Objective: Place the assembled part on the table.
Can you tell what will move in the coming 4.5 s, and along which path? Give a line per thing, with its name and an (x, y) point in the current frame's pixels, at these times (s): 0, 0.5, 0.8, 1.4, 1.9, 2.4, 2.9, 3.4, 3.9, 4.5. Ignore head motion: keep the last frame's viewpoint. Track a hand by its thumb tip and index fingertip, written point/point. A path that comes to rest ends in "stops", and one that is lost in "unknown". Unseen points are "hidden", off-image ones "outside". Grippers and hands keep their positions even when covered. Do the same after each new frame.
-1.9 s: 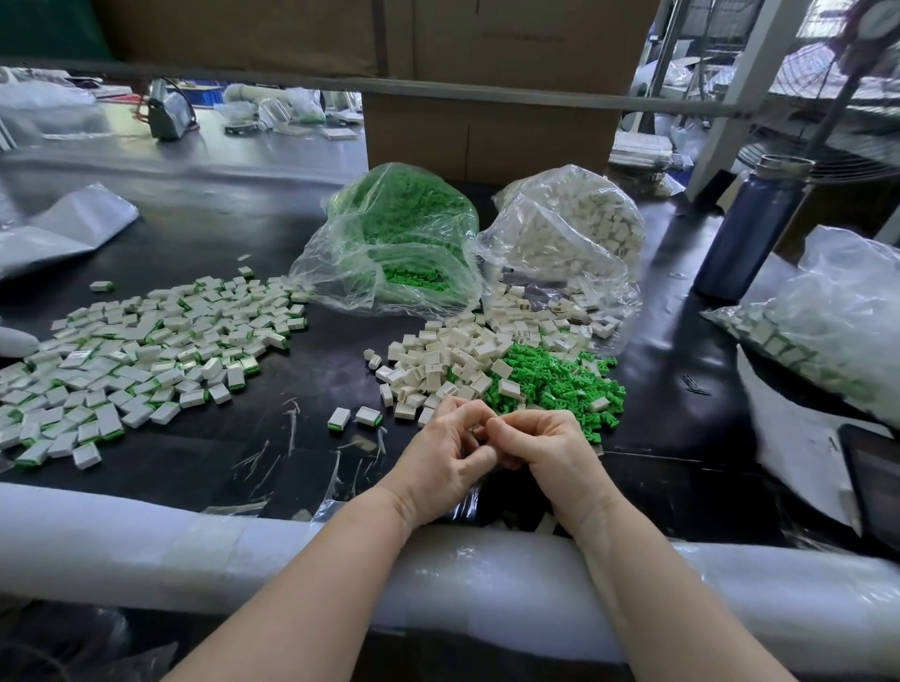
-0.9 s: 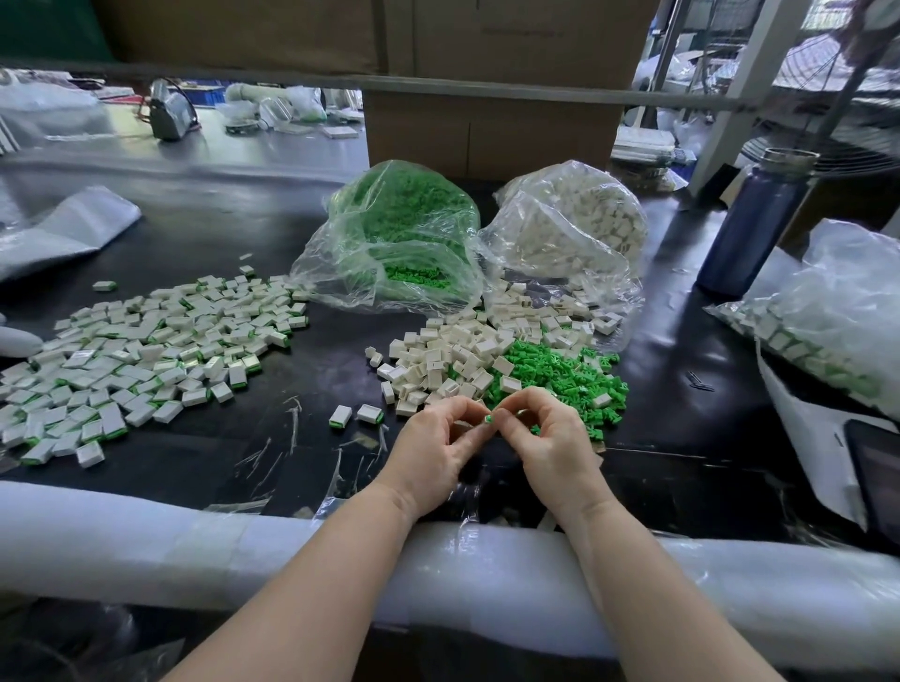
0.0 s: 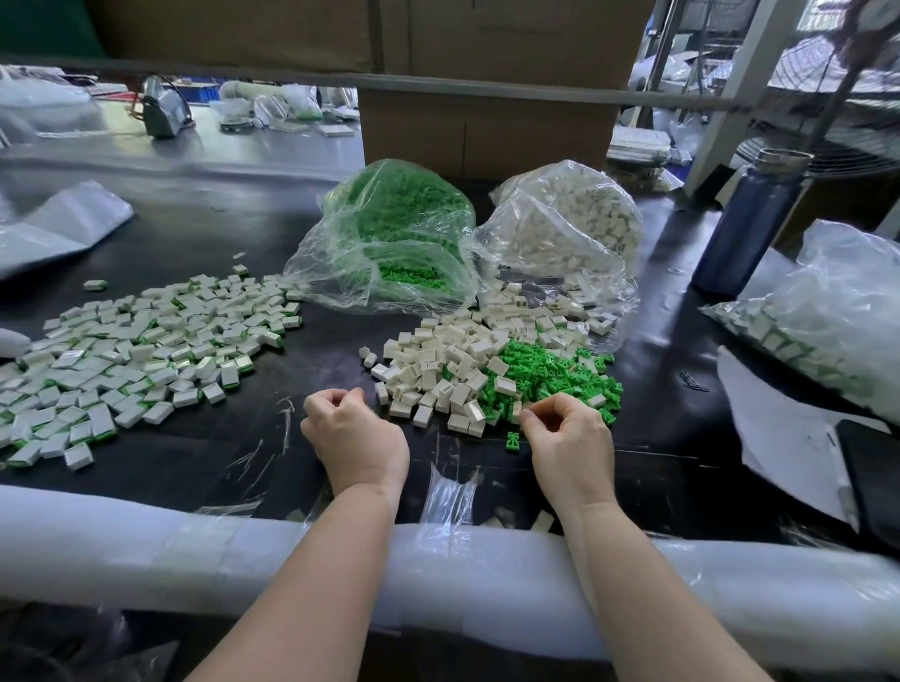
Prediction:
white plastic block: (458, 422) (457, 423) (457, 422) (461, 421) (464, 421) (472, 421) (477, 426) (478, 428) (480, 436) (485, 437)
small green plastic part: (512, 440) hidden hidden hidden hidden (487, 419) (486, 419) (485, 425) (485, 427) hidden
left hand: (356, 418)/(357, 393) (464, 411)/(463, 399) (464, 420)/(462, 395) (477, 427)/(468, 408) (476, 427)/(479, 415) (482, 425)/(489, 418) (483, 425)/(488, 421) (479, 421)/(486, 419) (482, 429)/(491, 429) (485, 441)/(495, 442)
right hand: (518, 404)/(521, 418) (506, 418)/(508, 416) (504, 419)/(511, 418) (505, 407)/(502, 407) (502, 410)/(496, 408) (487, 417)/(485, 412) (487, 416)/(486, 413) (486, 418)/(481, 418) (480, 435)/(490, 423) (479, 450)/(492, 433)

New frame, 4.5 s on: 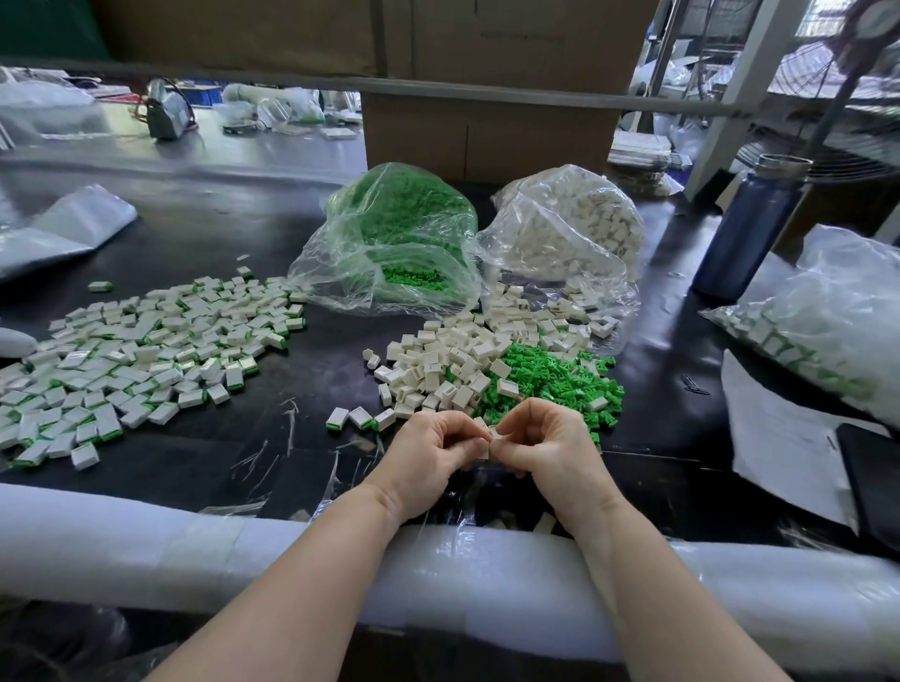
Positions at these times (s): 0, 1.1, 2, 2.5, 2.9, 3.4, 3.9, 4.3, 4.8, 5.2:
white plastic block: (488, 439) (483, 435) (487, 429) (485, 436) (487, 435) (485, 430) (482, 426) (478, 422) (476, 428) hidden
left hand: (488, 443)/(499, 444) (482, 421)/(487, 438) (487, 425)/(490, 424) (485, 434)/(487, 440) (483, 432)/(489, 442) (489, 430)/(492, 437) (489, 424)/(495, 424) (487, 421)/(493, 418) (495, 435)/(504, 426) (500, 440)/(506, 434)
right hand: (483, 451)/(496, 435) (486, 422)/(484, 436) (490, 421)/(487, 419) (487, 429)/(487, 439) (487, 426)/(488, 439) (485, 425)/(486, 435) (485, 419)/(485, 428) (487, 408)/(484, 413) (475, 420)/(468, 427) (475, 422)/(465, 430)

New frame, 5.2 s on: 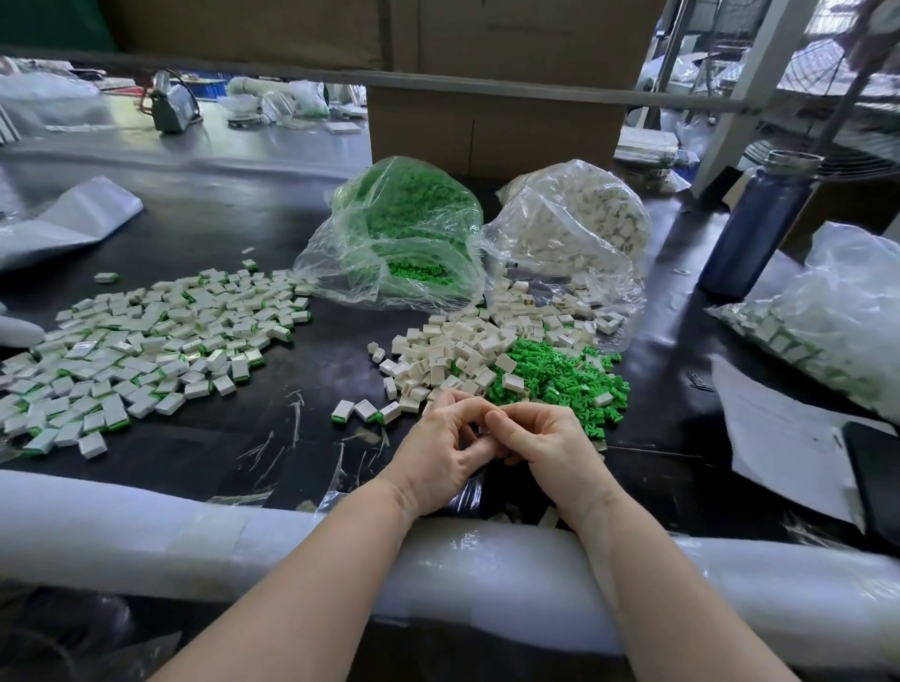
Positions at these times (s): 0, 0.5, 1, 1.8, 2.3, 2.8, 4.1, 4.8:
left hand: (505, 435)/(512, 428) (506, 444)/(514, 438) (507, 445)/(515, 440) (509, 445)/(514, 439) (510, 445)/(515, 441) (504, 432)/(512, 424) (392, 385)/(389, 379) (405, 384)/(398, 375)
right hand: (481, 416)/(471, 424) (482, 423)/(479, 436) (482, 425)/(480, 436) (483, 422)/(478, 434) (483, 427)/(483, 441) (482, 411)/(474, 424) (506, 404)/(509, 415) (508, 405)/(511, 418)

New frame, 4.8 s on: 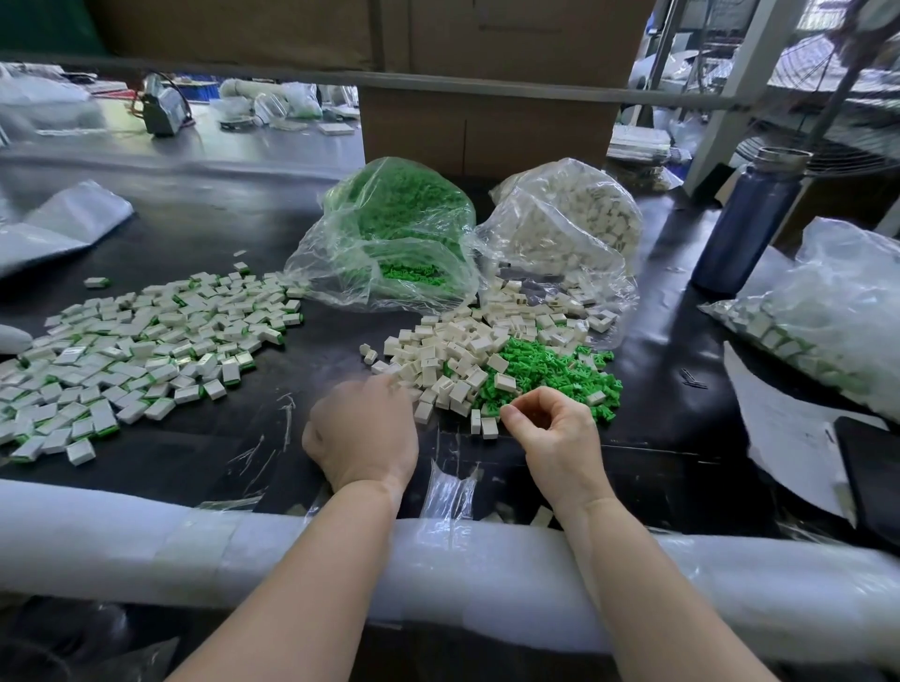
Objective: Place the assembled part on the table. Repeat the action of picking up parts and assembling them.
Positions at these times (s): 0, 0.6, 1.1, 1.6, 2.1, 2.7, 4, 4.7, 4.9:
small green plastic part: hidden hidden hidden hidden hidden (540, 405) (487, 419) stops
left hand: (396, 385)/(390, 376) (415, 388)/(413, 384) (474, 420)/(481, 402) (479, 423)/(485, 414) (482, 423)/(486, 413) (482, 421)/(486, 415) (478, 424)/(489, 418) (488, 430)/(498, 419) (485, 418)/(487, 414)
right hand: (500, 405)/(502, 418) (524, 404)/(519, 402) (510, 409)/(503, 395) (520, 404)/(503, 392) (556, 410)/(555, 379) (544, 401)/(540, 391) (484, 426)/(486, 414) (486, 427)/(490, 421) (488, 409)/(487, 412)

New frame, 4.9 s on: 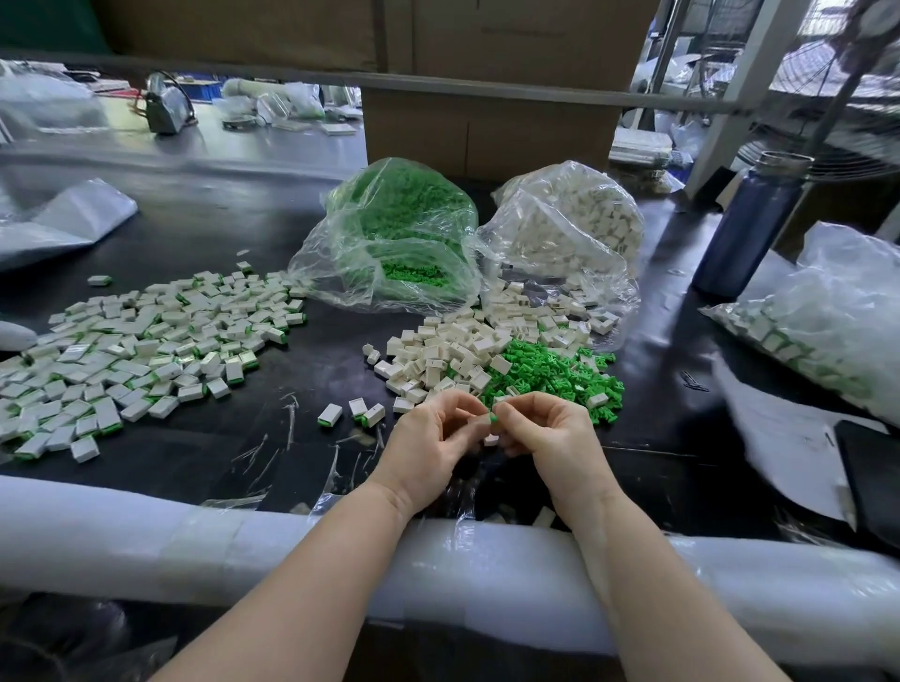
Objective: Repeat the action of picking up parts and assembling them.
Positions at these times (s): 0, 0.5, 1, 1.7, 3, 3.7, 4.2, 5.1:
left hand: (488, 419)/(490, 415) (482, 422)/(492, 431) (489, 421)/(498, 429) (487, 419)/(496, 409) (490, 438)/(506, 423) (489, 438)/(503, 425) (494, 442)/(503, 433) (491, 420)/(491, 414)
right hand: (491, 410)/(490, 413) (485, 417)/(487, 432) (488, 413)/(490, 423) (490, 400)/(479, 408) (475, 421)/(461, 419) (476, 421)/(466, 427) (479, 424)/(470, 436) (485, 418)/(486, 418)

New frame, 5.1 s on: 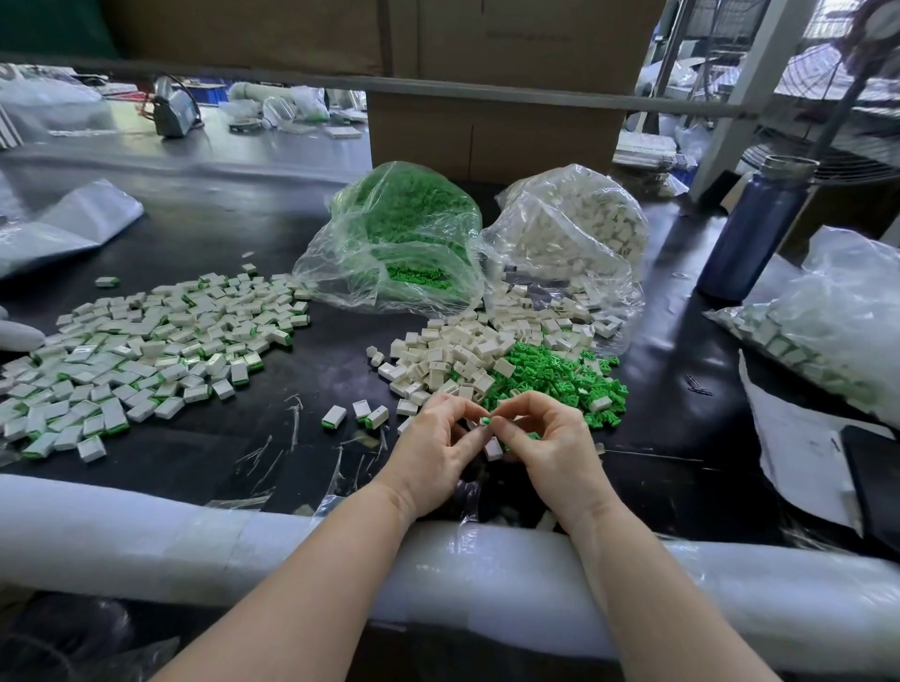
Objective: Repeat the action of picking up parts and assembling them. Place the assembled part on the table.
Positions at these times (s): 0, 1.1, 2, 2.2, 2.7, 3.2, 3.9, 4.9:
white plastic block: (480, 422) hidden (350, 421) stops
small green plastic part: (485, 420) hidden (346, 429) stops
white plastic block: (494, 449) (494, 449) (492, 448) (494, 449) (480, 426) (479, 424) (482, 421) (483, 428)
small green plastic part: hidden (508, 443) hidden hidden hidden hidden (503, 417) (490, 424)
left hand: (494, 422)/(495, 416) (379, 416)/(398, 401) (500, 438)/(499, 415) (501, 447)/(500, 431) (484, 429)/(494, 422) stops
right hand: (488, 421)/(490, 421) (515, 409)/(517, 413) (497, 424)/(500, 416) (498, 427)/(504, 420) (503, 415)/(499, 410) (493, 425)/(503, 414) (502, 422)/(511, 429) (487, 427)/(487, 426)

